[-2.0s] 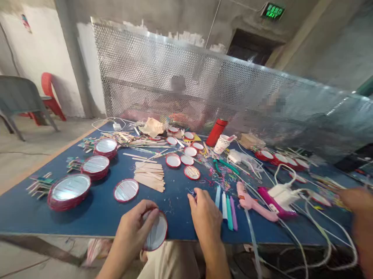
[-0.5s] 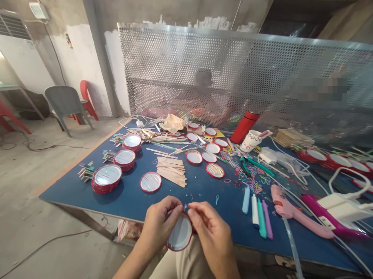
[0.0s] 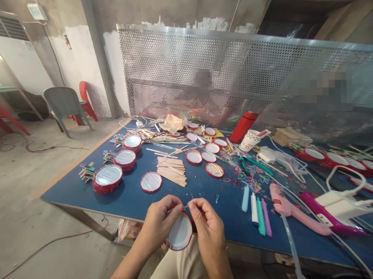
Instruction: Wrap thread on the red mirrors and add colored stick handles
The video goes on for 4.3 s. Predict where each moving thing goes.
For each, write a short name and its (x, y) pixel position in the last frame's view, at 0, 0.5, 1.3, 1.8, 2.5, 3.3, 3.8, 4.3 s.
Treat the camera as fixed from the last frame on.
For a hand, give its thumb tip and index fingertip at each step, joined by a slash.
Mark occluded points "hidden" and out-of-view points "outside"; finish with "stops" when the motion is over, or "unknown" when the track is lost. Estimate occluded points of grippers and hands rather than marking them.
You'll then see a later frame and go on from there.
round red-rimmed mirror: (179, 232) (177, 236) (175, 230) (175, 219) (177, 219) (179, 224) (184, 221) (182, 219)
thin pale elastic thread loop: (186, 206) (185, 207) (185, 208) (178, 214) (177, 217) (176, 223) hidden hidden
left hand: (182, 205)/(183, 211) (183, 207)/(185, 212) (180, 198)/(175, 207) (174, 193)/(171, 201) (170, 194)/(170, 201) (174, 199)/(175, 206) (171, 194)/(174, 195) (179, 200)/(182, 204)
right hand: (191, 202)/(187, 209) (185, 206)/(183, 216) (198, 214)/(192, 224) unknown

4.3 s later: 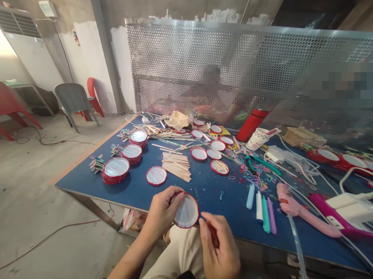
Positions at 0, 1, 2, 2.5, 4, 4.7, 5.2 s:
round red-rimmed mirror: (186, 211) (184, 209) (189, 215) (186, 216) (201, 204) (195, 208) (182, 213)
left hand: (183, 193)/(186, 197) (181, 192)/(186, 195) (183, 201)/(183, 201) (182, 200)/(187, 201) (185, 209)/(195, 194) (188, 211)/(188, 184) (185, 198)/(188, 201)
right hand: (201, 220)/(196, 213) (197, 223)/(190, 228) (198, 209)/(194, 206) (195, 213)/(190, 209) (210, 203)/(208, 206) (205, 204)/(201, 207) (221, 190)/(219, 194)

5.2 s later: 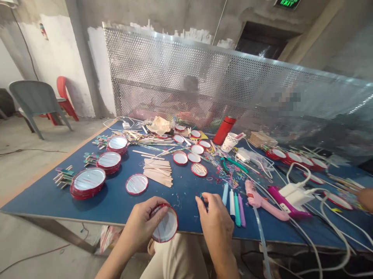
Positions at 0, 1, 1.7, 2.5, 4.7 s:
round red-rimmed mirror: (164, 223) (158, 237) (158, 238) (157, 232) hidden
teal elastic thread loop: (201, 198) (170, 211) (168, 211) (167, 213) (173, 204)
left hand: (166, 206)/(170, 209) (167, 207)/(164, 216) (166, 208)/(167, 213) (163, 201)/(159, 208) unknown
right hand: (200, 194)/(199, 198) (174, 209)/(171, 215) (173, 210)/(169, 218) (177, 215)/(172, 227) (185, 212)/(175, 211)

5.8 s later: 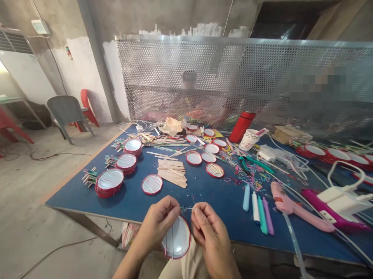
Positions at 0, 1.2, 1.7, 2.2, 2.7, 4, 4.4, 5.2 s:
round red-rimmed mirror: (175, 237) (176, 226) (178, 228) (180, 225) (179, 222) (179, 230) (190, 221) (194, 219)
teal elastic thread loop: (186, 208) (182, 216) hidden hidden hidden hidden hidden hidden
left hand: (179, 206)/(176, 215) (173, 198)/(172, 204) (175, 201)/(177, 209) (181, 208)/(183, 209) (176, 202)/(180, 206) (184, 213)/(183, 202) (182, 209)/(181, 201) (177, 202)/(177, 212)
right hand: (196, 205)/(193, 219) (191, 226)/(187, 230) unknown

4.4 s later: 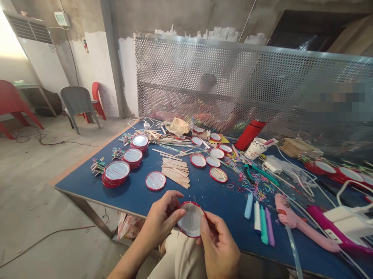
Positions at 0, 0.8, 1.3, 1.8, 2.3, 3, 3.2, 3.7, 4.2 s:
round red-rimmed mirror: (191, 219) (195, 219) (196, 219) (196, 219) (191, 220) (188, 219) (200, 210) (209, 198) (155, 177)
left hand: (185, 207)/(183, 200) (180, 200)/(179, 210) (191, 212)/(183, 210) (186, 210)/(185, 209) (184, 205)/(187, 210) (184, 204)/(184, 195) (178, 194)/(179, 191) (186, 222)/(182, 229) (188, 235)/(178, 246)

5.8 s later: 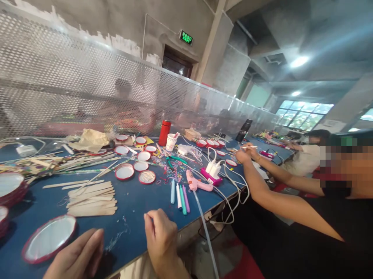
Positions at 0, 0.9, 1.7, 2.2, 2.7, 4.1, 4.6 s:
right hand: (152, 212)/(146, 219) (191, 198)/(195, 209) (167, 178)/(167, 184) (173, 184)/(175, 191) (170, 186)/(173, 193) (166, 226)/(160, 228) (153, 198)/(150, 204)

